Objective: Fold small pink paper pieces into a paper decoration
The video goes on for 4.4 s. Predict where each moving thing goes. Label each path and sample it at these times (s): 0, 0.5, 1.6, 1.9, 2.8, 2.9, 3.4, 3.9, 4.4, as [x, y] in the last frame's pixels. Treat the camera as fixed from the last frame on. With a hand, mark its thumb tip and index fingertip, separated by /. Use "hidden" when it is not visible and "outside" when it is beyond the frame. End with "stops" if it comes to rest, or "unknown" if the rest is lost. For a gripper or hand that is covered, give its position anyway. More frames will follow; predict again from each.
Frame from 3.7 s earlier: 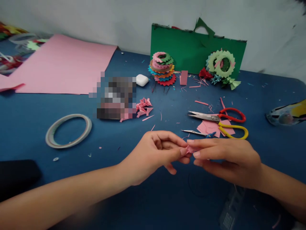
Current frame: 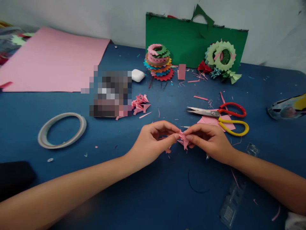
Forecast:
small folded pink paper piece: [184, 139] [183, 140] [185, 139] [185, 132] [183, 140] [183, 140] [183, 139] [183, 139] [182, 135]
left hand: [182, 136]/[180, 134] [183, 139]/[181, 134] [180, 139]/[182, 135] [181, 135]/[180, 130] [184, 143]/[186, 136] [184, 143]/[186, 137] [183, 143]/[186, 137] [184, 142]/[185, 137] [183, 139]/[180, 133]
right hand: [186, 139]/[182, 136] [184, 137]/[179, 133] [183, 146]/[183, 134] [188, 141]/[191, 126] [188, 140]/[184, 138] [189, 141]/[186, 139] [187, 140]/[188, 141] [187, 137]/[184, 137] [193, 136]/[184, 135]

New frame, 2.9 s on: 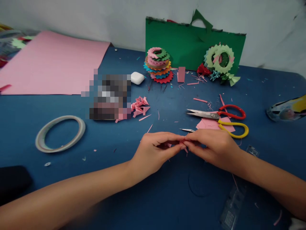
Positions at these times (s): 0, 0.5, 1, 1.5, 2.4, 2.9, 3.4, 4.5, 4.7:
left hand: [184, 146]/[186, 140] [183, 146]/[186, 140] [184, 145]/[185, 140] [183, 142]/[180, 136] [185, 146]/[183, 138] [186, 147]/[183, 140] [186, 147]/[183, 142] [185, 149]/[185, 145] [185, 149]/[184, 145]
right hand: [188, 144]/[186, 142] [187, 143]/[188, 144] [187, 140]/[184, 140] [193, 139]/[184, 138] [193, 142]/[186, 134] [199, 147]/[188, 143] [193, 143]/[190, 137] [191, 146]/[183, 143] [190, 146]/[183, 144]

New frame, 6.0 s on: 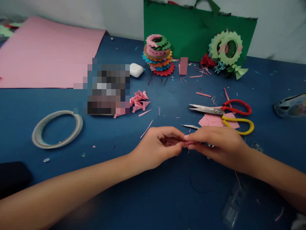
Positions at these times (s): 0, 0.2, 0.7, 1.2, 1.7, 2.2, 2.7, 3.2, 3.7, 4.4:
left hand: [185, 147]/[188, 142] [184, 148]/[188, 144] [183, 146]/[186, 144] [185, 148]/[190, 139] [186, 151]/[186, 148] [188, 153]/[188, 151] [187, 147]/[189, 142] [188, 149]/[189, 141] [184, 137]/[181, 133] [186, 141]/[188, 138]
right hand: [193, 146]/[185, 140] [191, 147]/[183, 140] [189, 144]/[181, 136] [190, 143]/[192, 136] [193, 150]/[192, 147] [197, 153]/[190, 150] [195, 147]/[191, 137] [192, 143]/[193, 135] [196, 148]/[191, 142] [191, 136]/[190, 131]

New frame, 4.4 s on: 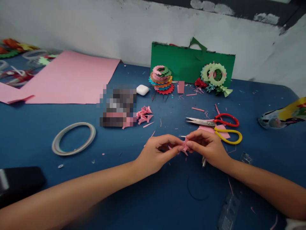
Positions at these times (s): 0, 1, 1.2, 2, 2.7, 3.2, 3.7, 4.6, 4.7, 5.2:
small folded pink paper piece: [185, 146] [184, 141] [184, 140] [187, 160] [186, 165] [188, 173] [189, 176] [191, 182] [191, 178] [191, 182]
left hand: [183, 149]/[185, 146] [182, 146]/[182, 140] [181, 145]/[182, 140] [183, 161]/[189, 164] [178, 167]/[190, 171] [184, 174]/[189, 171] [183, 176]/[185, 177] [186, 179]/[186, 185] [186, 178]/[186, 182] [187, 183]/[187, 188]
right hand: [187, 144]/[186, 140] [194, 145]/[195, 135] [193, 144]/[195, 134] [198, 167]/[190, 164] [200, 165]/[187, 167] [202, 171]/[190, 176] [196, 177]/[194, 180] [197, 179]/[196, 186] [197, 175]/[193, 181] [199, 181]/[195, 189]

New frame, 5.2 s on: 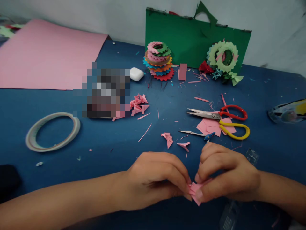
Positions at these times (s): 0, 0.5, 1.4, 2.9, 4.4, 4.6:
small folded pink paper piece: [195, 192] [197, 198] [194, 182] [194, 194] stops
left hand: [190, 193]/[191, 199] [190, 195]/[192, 200] [189, 184]/[187, 182] [181, 204]/[191, 203] [185, 197]/[191, 197] [186, 196]/[189, 197]
right hand: [207, 194]/[200, 200] [203, 203]/[201, 202] [204, 188]/[199, 188] [202, 194]/[193, 189] [204, 199]/[197, 198] [203, 202]/[196, 199]

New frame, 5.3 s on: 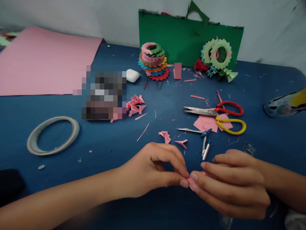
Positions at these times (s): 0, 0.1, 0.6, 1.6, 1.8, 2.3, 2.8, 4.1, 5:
small folded pink paper piece: [191, 183] [191, 180] [191, 184] [186, 157] [186, 152] [183, 149] [184, 151] [182, 146] [181, 148]
left hand: [188, 186]/[189, 182] [187, 184]/[190, 182] [189, 186]/[189, 180] [174, 165]/[185, 164] [178, 159]/[186, 155] [178, 152]/[185, 152] [178, 155]/[184, 153] [177, 152]/[187, 149] [179, 149]/[179, 147]
right hand: [203, 193]/[195, 192] [203, 190]/[194, 188] [204, 192]/[194, 191] [186, 164]/[185, 158] [185, 156]/[184, 148] [185, 150]/[183, 144] [183, 159]/[183, 150] [185, 148]/[182, 142] [181, 151]/[177, 144]

